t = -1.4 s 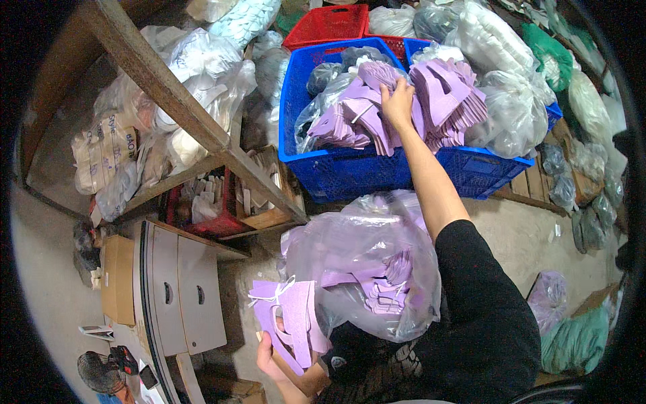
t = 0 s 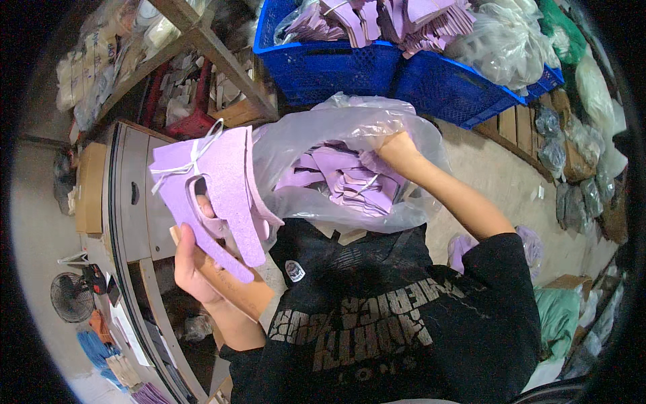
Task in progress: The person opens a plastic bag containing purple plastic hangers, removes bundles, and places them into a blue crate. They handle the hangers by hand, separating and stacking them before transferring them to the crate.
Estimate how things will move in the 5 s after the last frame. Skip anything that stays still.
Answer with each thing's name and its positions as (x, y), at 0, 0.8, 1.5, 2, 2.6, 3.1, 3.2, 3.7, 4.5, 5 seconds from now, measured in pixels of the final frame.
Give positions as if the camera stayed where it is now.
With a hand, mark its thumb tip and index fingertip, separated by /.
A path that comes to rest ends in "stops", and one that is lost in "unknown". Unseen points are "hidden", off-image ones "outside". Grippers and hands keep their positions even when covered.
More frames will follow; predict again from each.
thin purple bundle tied with white string: (214, 192) (244, 166) (241, 164) (197, 179) (202, 191) (196, 176) (197, 174) (185, 177) (189, 204) (232, 211)
brown cardboard piece: (234, 286) (259, 253) (253, 249) (221, 265) (228, 274) (224, 258) (228, 257) (220, 255) (221, 276) (246, 277)
clear plastic bag of purple pieces: (343, 172) (335, 166) (335, 166) (333, 171) (326, 171) (319, 172) (321, 167) (317, 169) (321, 174) (328, 168)
thick stack of purple pieces: (376, 162) (457, 27) (472, 12) (478, 17) stops
left hand: (174, 224)/(197, 209) (205, 187)/(225, 171) (202, 189)/(219, 170) (169, 211)/(190, 191) (172, 218)/(190, 198) (162, 211)/(176, 183) (163, 208)/(177, 176) (154, 212)/(164, 179) (166, 234)/(181, 212) (215, 240)/(225, 217)
right hand: (374, 146)/(365, 135) (492, 48)/(484, 40) (476, 31)/(484, 22) (392, 197)/(395, 191) (356, 223)/(349, 212) (383, 163)/(380, 145) (385, 138)/(381, 123) (349, 180)/(338, 163) (310, 170)/(304, 164) (298, 186)/(293, 180)

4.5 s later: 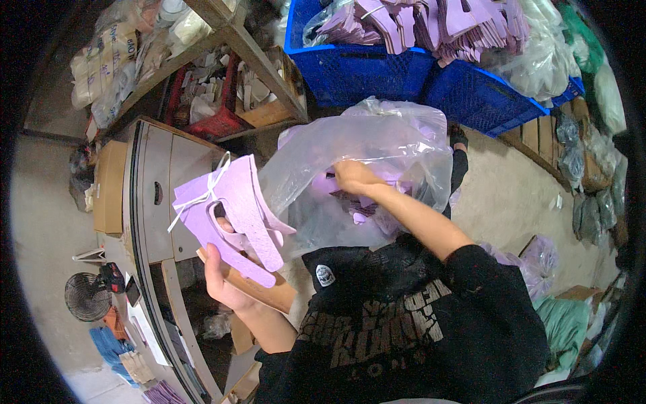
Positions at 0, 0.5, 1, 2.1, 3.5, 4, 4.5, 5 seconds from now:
thin purple bundle tied with white string: (228, 214) (275, 222) (295, 192) (359, 189) hidden hidden hidden hidden
brown cardboard piece: (262, 289) (288, 289) (334, 273) (336, 248) (260, 229) (237, 237) (169, 316) (161, 348)
clear plastic bag of purple pieces: (353, 180) (361, 174) (363, 176) (363, 176) (379, 171) (389, 170) (390, 164) (395, 167)
left hand: (203, 245)/(220, 222) (257, 252)/(267, 227) (327, 226)/(318, 204) (313, 216)/(342, 199) (203, 194)/(243, 133) (190, 208)/(224, 166) (155, 308)/(150, 296) (140, 356)/(135, 338)
right hand: (342, 175)/(336, 169) (330, 191)/(325, 185) (355, 210)/(347, 190) (382, 215)/(371, 186) (434, 225)/(440, 217) (498, 143)/(509, 146) (462, 144)/(464, 138) (449, 160)/(452, 151)

